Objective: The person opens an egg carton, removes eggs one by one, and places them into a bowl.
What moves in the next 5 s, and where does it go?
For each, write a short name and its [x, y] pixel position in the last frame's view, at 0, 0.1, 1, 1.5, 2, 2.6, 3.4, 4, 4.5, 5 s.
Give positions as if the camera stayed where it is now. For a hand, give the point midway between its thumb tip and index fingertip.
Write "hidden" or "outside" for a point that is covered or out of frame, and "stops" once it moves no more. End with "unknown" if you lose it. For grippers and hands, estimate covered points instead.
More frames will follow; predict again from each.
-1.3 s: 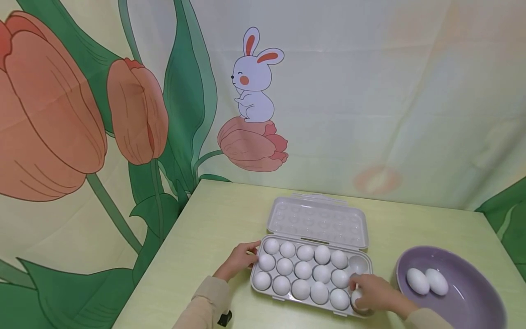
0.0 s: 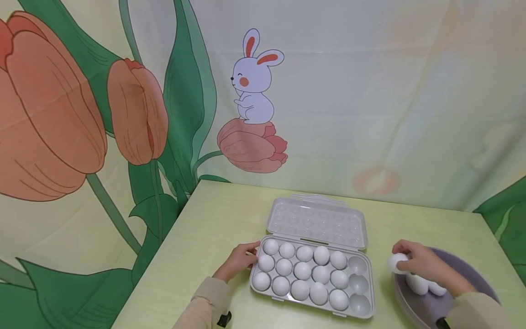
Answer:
white egg: [399, 263] [404, 264] [413, 274] [408, 279] [406, 282] [406, 286] [407, 288] [405, 286] [413, 292] [413, 292]
right hand: [373, 249] [377, 249] [387, 258] [382, 266] [379, 269] [381, 271] [379, 269] [380, 269] [381, 265] [367, 248]

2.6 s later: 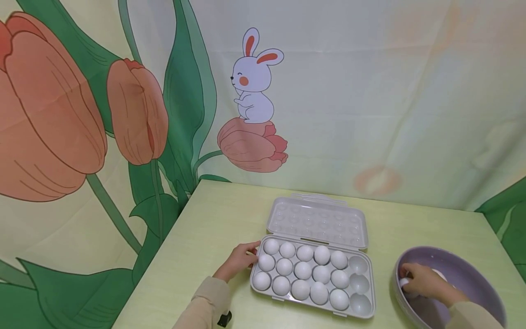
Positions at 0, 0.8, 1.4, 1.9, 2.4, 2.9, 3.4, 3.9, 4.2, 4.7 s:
right hand: [382, 271] [380, 268] [381, 269] [382, 265] [368, 248] [338, 259] [325, 272] [321, 284] stops

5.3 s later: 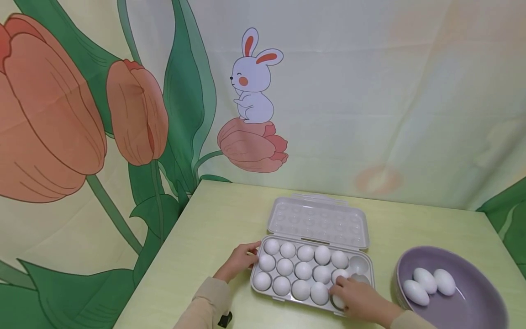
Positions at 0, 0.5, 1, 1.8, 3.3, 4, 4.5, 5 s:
white egg: [339, 300] [351, 282] [368, 265] [406, 258] [421, 291] [415, 294] stops
right hand: [325, 285] [334, 269] [350, 252] [382, 248] [396, 275] [391, 279] [387, 281] [387, 282]

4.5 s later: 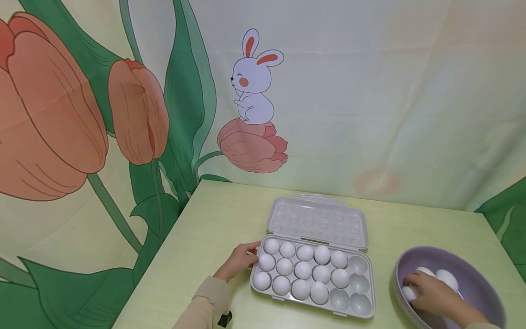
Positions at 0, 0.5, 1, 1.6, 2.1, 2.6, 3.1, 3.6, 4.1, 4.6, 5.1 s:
white egg: [339, 279] [339, 279] [339, 279] [339, 279] [339, 279] [339, 279] [339, 279] [338, 278] [338, 278] [339, 278] [349, 270]
right hand: [386, 281] [386, 282] [388, 282] [391, 282] [391, 280] [367, 256] [332, 264] [322, 266] [321, 266] [323, 265] [332, 258]

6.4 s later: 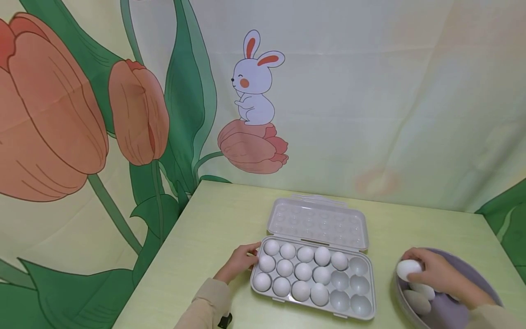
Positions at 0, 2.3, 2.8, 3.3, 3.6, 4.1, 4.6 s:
white egg: [409, 270] [434, 319] [433, 319] [430, 319] stops
right hand: [381, 257] [412, 301] [410, 301] [409, 301] [409, 303] [408, 303] [402, 271]

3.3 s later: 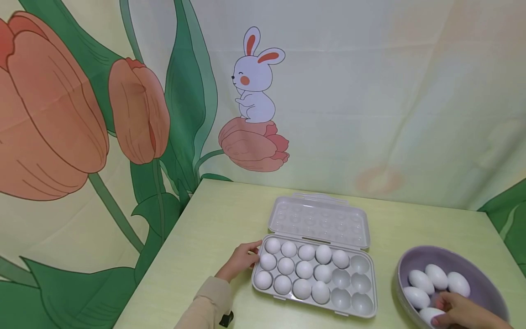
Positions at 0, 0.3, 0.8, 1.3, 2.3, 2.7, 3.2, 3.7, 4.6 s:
white egg: [340, 259] [340, 259] [340, 259] [340, 259] [340, 259] [340, 259] [340, 258] [342, 255] [380, 244]
right hand: [411, 299] [410, 301] [409, 301] [403, 269] [332, 247] [326, 247] [325, 248] [327, 245] [358, 235]

